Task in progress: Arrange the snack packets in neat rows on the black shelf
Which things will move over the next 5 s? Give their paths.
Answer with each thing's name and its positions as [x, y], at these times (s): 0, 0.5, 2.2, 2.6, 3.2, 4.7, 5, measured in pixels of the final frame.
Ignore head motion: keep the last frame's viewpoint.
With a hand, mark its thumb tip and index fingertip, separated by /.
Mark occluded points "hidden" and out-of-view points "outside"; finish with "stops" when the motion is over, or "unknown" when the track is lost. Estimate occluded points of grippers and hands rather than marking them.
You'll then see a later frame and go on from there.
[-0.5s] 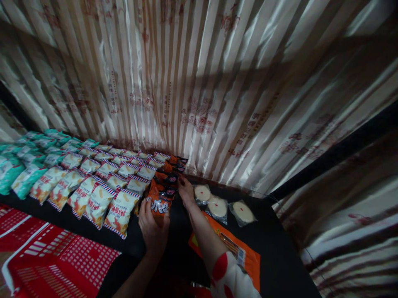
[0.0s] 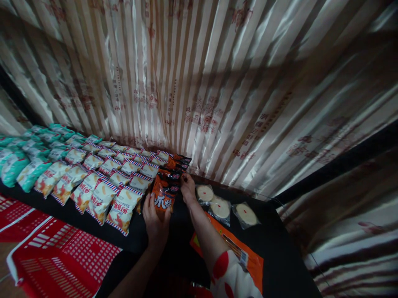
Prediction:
left hand: [167, 207]/[154, 194] [167, 206]/[154, 194] outside/[180, 287] outside outside outside outside

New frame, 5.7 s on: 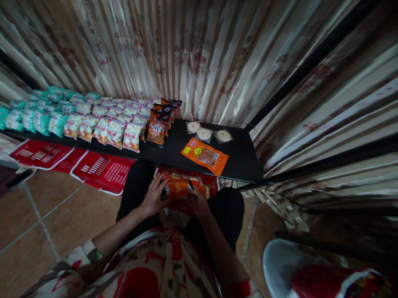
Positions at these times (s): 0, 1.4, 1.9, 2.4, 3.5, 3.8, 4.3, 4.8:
orange and black snack bag: [178, 189] [173, 176] [170, 174] [168, 175] [173, 176] [177, 177] [181, 178] [177, 172]
left hand: [168, 197]/[170, 179] [164, 178]/[166, 174] [163, 173]/[164, 171] [162, 167]/[164, 167] unknown
right hand: [188, 191]/[185, 188] [176, 193]/[178, 180] [176, 190]/[177, 186] [178, 186]/[181, 180] [178, 180]/[176, 177] [184, 177]/[183, 173] [189, 174]/[185, 174] [183, 173]/[181, 171]

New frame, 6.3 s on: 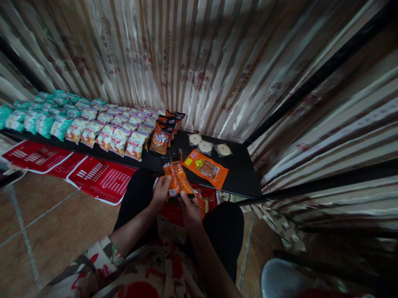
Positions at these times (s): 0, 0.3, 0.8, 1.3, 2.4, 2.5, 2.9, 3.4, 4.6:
orange and black snack bag: [177, 177] [177, 177] [172, 176] [169, 175] [167, 176] [169, 177] [167, 175] [170, 169] [158, 149]
left hand: [171, 176]/[171, 178] [170, 177]/[168, 177] [169, 178]/[166, 179] [166, 177]/[169, 179] [167, 182]/[168, 177] [167, 183]/[169, 177] [163, 181]/[166, 176] [161, 182]/[161, 174] [154, 165]/[149, 153]
right hand: [182, 191]/[182, 186] [181, 191]/[186, 181] [176, 193]/[179, 182] [173, 196]/[170, 184] [174, 185]/[178, 178] [171, 184]/[174, 180] [167, 181]/[170, 178] [166, 175]/[172, 170] [156, 154]/[160, 150]

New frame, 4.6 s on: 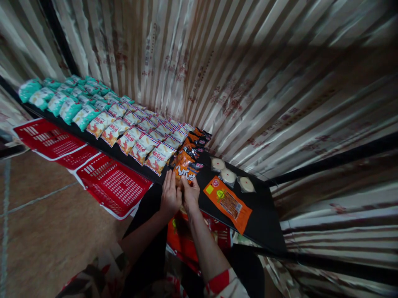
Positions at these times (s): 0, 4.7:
orange and black snack bag: [186, 171] [180, 165]
flat orange snack stick packet: [228, 204] [236, 208]
left hand: [178, 188]/[175, 172] [220, 194]/[228, 189]
right hand: [184, 177]/[186, 172] [234, 242]/[232, 228]

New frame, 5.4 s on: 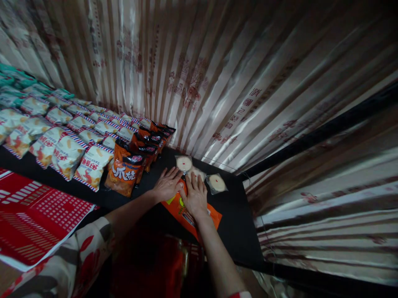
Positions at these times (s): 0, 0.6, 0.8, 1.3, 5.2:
orange and black snack bag: [124, 171] [124, 171] [124, 171] [124, 171] [130, 165]
flat orange snack stick packet: [190, 214] [201, 227] [200, 227] [204, 228] [182, 200]
wrapped round white cake: [183, 163] [183, 163] [183, 163] hidden [191, 170]
wrapped round white cake: [197, 175] [213, 188] [217, 193] stops
wrapped round white cake: [216, 183] [234, 198] stops
left hand: [181, 184]/[183, 175] [184, 201]/[185, 188] [185, 201]/[188, 190] [194, 226]/[200, 216] [130, 181]/[117, 164]
right hand: [181, 187]/[187, 175] [199, 199]/[205, 187] [191, 187]/[192, 177] unknown

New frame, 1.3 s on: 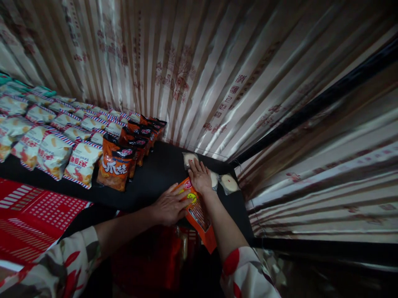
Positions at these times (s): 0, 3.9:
flat orange snack stick packet: [198, 213] [173, 186]
left hand: [189, 212]/[195, 202] [122, 174]/[107, 158]

